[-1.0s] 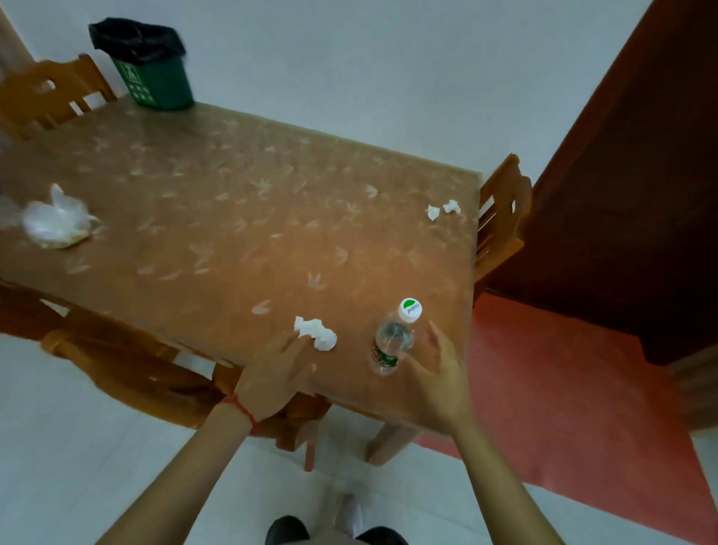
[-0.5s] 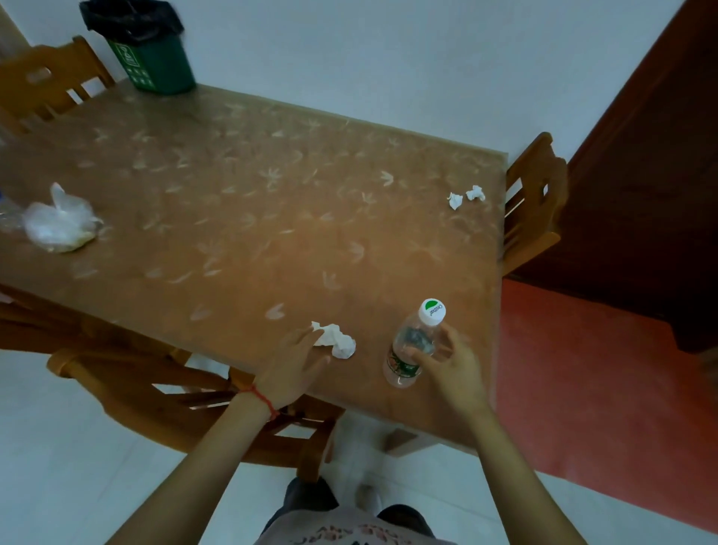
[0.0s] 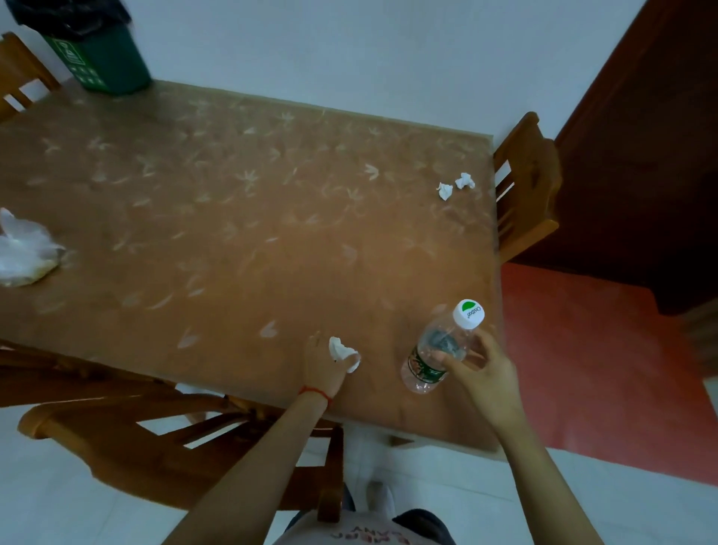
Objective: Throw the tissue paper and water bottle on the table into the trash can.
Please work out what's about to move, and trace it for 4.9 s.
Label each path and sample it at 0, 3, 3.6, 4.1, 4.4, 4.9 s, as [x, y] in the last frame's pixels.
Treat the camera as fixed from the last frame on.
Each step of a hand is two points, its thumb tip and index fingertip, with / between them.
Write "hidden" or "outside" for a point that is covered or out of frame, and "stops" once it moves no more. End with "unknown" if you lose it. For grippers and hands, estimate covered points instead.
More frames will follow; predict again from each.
crumpled white tissue: [343, 353] [56, 511] outside hidden hidden outside
green-label water bottle: [440, 348] [234, 348] outside outside outside outside
left hand: [354, 362]/[331, 349] [53, 503]/[34, 499] outside outside outside outside
right hand: [433, 356]/[453, 327] [232, 358]/[237, 309] outside outside outside outside

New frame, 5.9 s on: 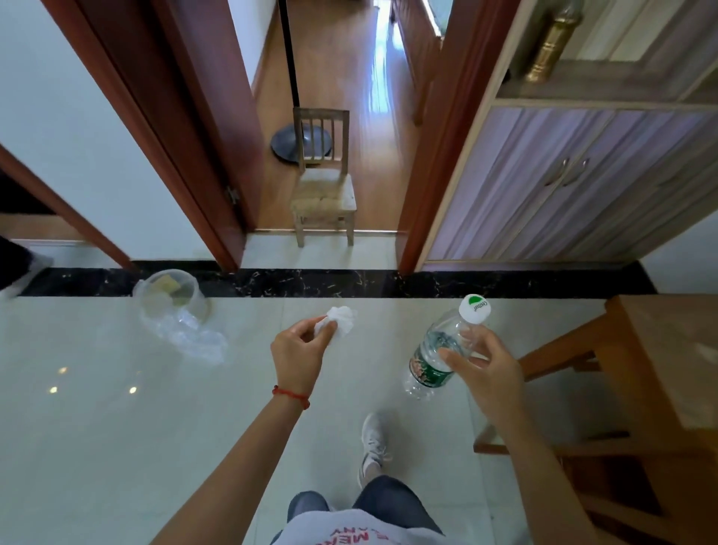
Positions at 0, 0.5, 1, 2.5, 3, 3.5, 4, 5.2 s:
crumpled white tissue: [338, 320] [377, 223] [402, 170] [663, 166] outside outside outside outside
green-label water bottle: [443, 351] [454, 237] [463, 185] outside outside outside outside outside
left hand: [331, 320]/[330, 317] [373, 216]/[369, 215] [398, 160]/[395, 161] [666, 157]/[662, 160] outside outside outside outside
right hand: [441, 349]/[460, 327] [454, 234]/[469, 221] [459, 183]/[478, 177] [716, 190]/outside outside outside outside outside

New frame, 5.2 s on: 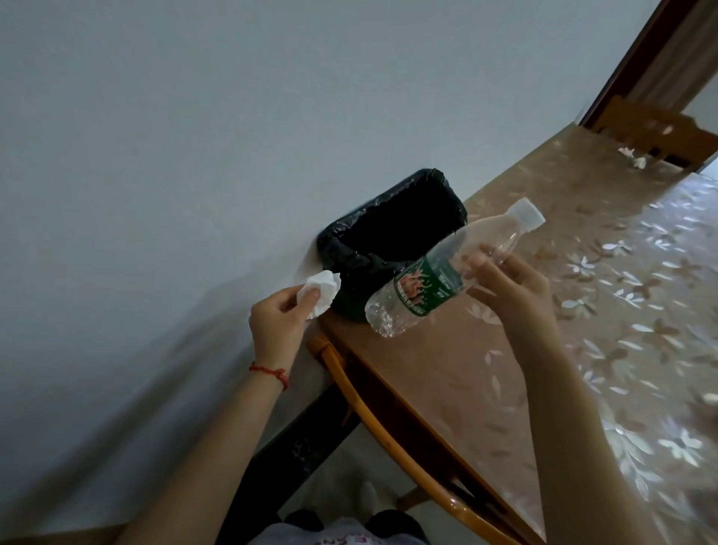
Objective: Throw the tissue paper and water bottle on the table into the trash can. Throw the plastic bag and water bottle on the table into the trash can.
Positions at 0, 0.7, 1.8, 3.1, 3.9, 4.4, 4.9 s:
crumpled white tissue: [321, 291] [326, 283] [417, 248] hidden hidden hidden hidden
green-label water bottle: [444, 273] [429, 208] hidden hidden hidden hidden hidden
left hand: [316, 287]/[314, 286] [318, 280]/[317, 278] [402, 216]/[395, 216] [497, 422]/[490, 380] outside outside outside
right hand: [468, 257]/[468, 244] [432, 185]/[438, 199] [486, 278]/[485, 273] [564, 488]/[605, 475] outside outside unknown

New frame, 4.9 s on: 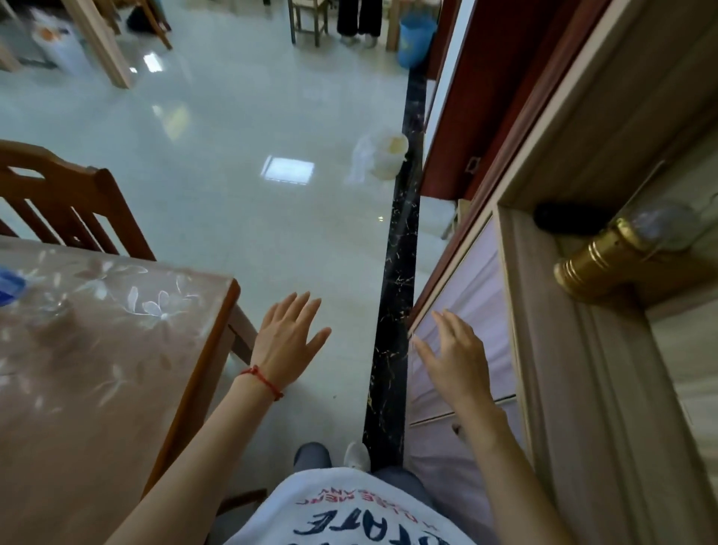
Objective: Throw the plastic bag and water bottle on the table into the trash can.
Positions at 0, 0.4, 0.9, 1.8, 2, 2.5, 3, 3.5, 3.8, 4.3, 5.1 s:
left hand: [333, 319]/[314, 308] [336, 257]/[319, 260] [311, 161]/[298, 174] [275, 90]/[266, 116] [244, 90]/[234, 115] [153, 85]/[147, 117] [79, 73]/[79, 108] [17, 68]/[20, 108] outside outside outside
right hand: [415, 335]/[434, 308] [408, 272]/[426, 257] [377, 174]/[393, 173] [323, 80]/[329, 83] [286, 71]/[292, 82] [191, 57]/[197, 72] [113, 46]/[111, 52] [39, 44]/[32, 52] outside outside outside

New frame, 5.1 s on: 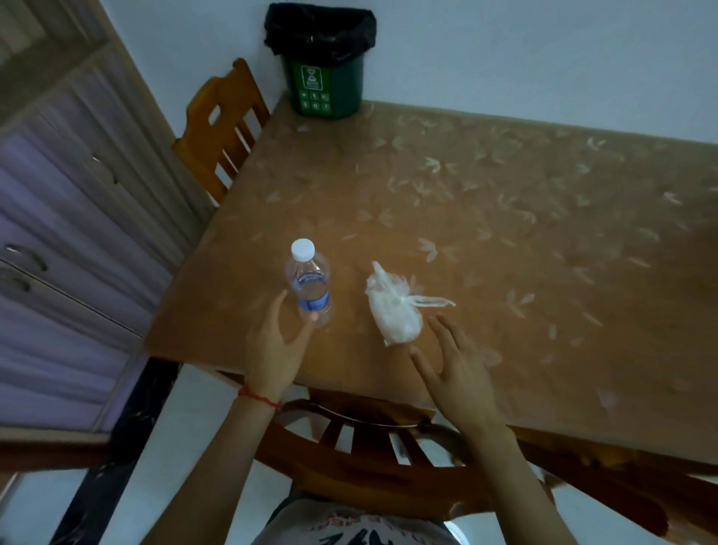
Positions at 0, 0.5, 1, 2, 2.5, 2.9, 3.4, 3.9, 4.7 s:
knotted white plastic bag: [394, 308] [394, 308] [392, 307] [386, 314] [374, 307] [333, 310] [198, 359] outside outside
blue-label water bottle: [311, 287] [312, 288] [303, 307] [290, 336] [271, 325] [213, 335] [66, 488] outside outside
left hand: [316, 312]/[286, 286] [329, 283]/[303, 249] [313, 289]/[293, 264] [299, 315]/[280, 285] [271, 308]/[252, 281] [200, 324]/[169, 304] [14, 503]/outside outside outside
right hand: [410, 345]/[427, 315] [408, 327]/[423, 306] [399, 302]/[415, 290] [392, 303]/[396, 309] [381, 296]/[385, 304] [336, 301]/[337, 298] [182, 354]/[184, 356] outside outside

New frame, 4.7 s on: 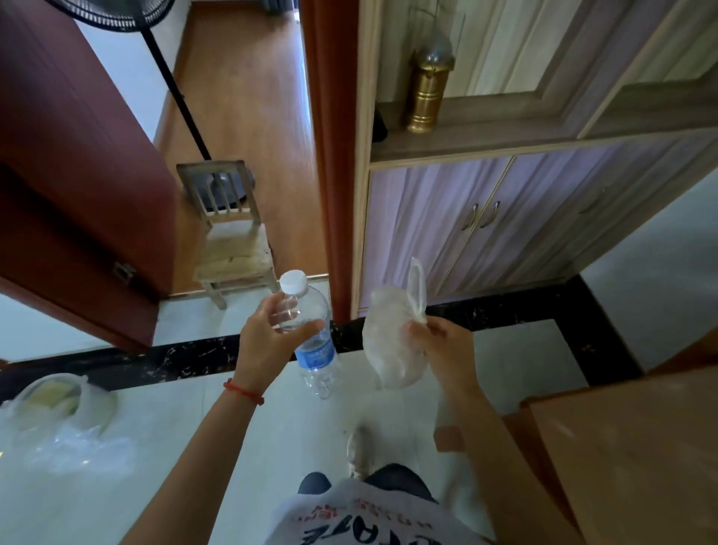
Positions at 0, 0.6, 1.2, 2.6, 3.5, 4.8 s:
knotted white plastic bag: [394, 335] [470, 257] [558, 274] outside outside outside
blue-label water bottle: [310, 337] [407, 234] [510, 216] outside outside outside
left hand: [318, 322]/[294, 293] [426, 225]/[409, 208] [528, 215]/[534, 197] outside outside outside
right hand: [408, 325]/[409, 336] [485, 257]/[486, 270] [577, 279]/[572, 280] outside outside outside

